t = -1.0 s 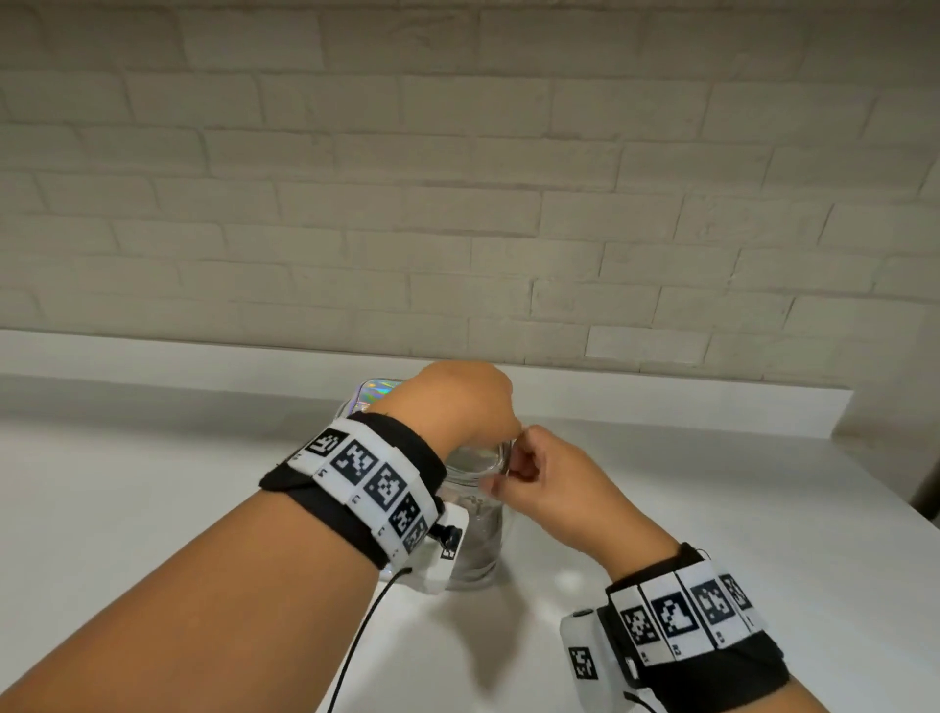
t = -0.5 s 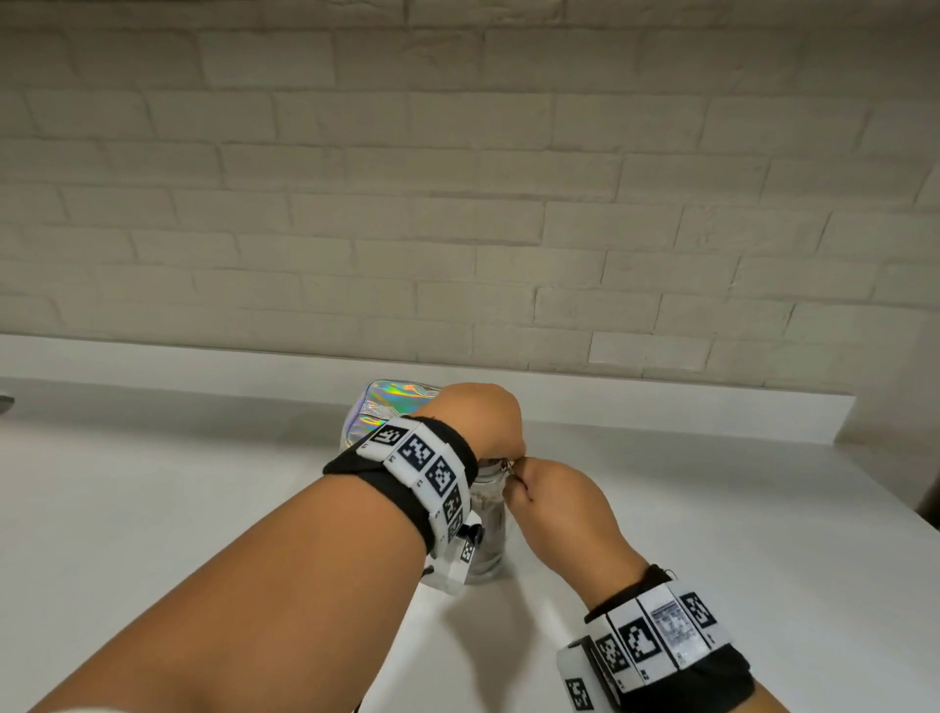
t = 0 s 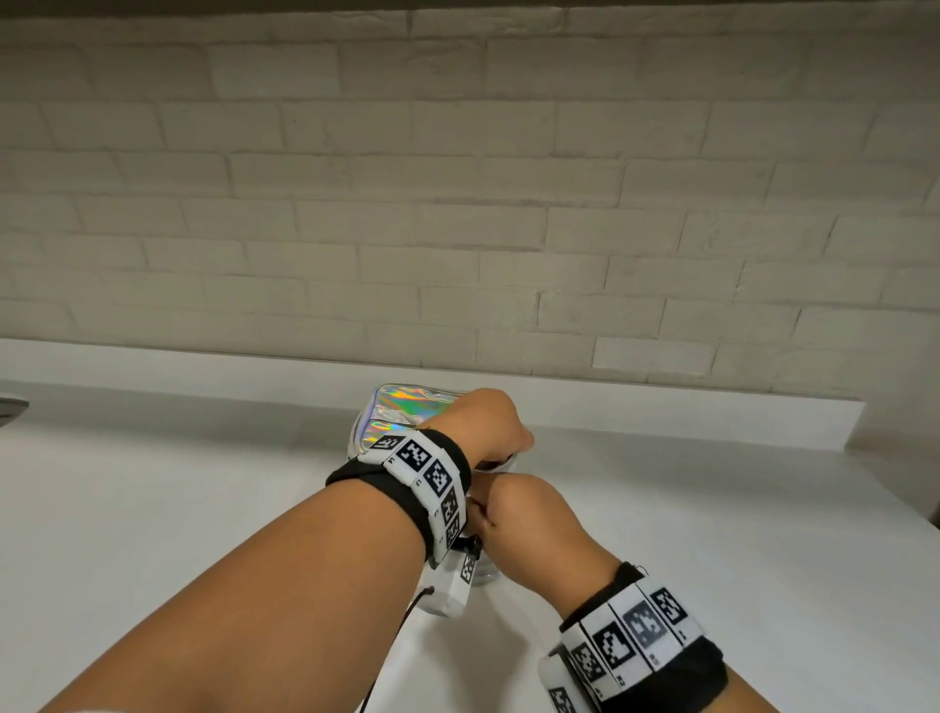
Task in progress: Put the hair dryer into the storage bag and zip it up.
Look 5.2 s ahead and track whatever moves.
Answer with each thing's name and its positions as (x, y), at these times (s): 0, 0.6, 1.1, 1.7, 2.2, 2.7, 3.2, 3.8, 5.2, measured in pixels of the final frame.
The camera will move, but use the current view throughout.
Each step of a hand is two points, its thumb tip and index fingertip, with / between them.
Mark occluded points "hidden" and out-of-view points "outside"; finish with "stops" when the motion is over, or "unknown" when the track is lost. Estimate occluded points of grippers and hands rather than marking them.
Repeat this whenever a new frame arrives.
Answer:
clear storage bag with holographic lid: (435, 478) (443, 483) (479, 502) (479, 500) (478, 505) (474, 507) (485, 494) (494, 493) hidden
left hand: (519, 441)/(499, 447) (395, 384)/(403, 409) (448, 421)/(462, 429) (418, 418)/(424, 427) (416, 401)/(420, 413) (410, 408)/(412, 410) (421, 423)/(424, 428) (419, 490)/(411, 504) unknown
right hand: (469, 504)/(473, 516) (464, 393)/(452, 380) (460, 412)/(454, 408) (458, 406)/(466, 414) (461, 414)/(459, 423) (460, 413)/(452, 417) (486, 402)/(488, 405) (553, 426)/(555, 416) unknown

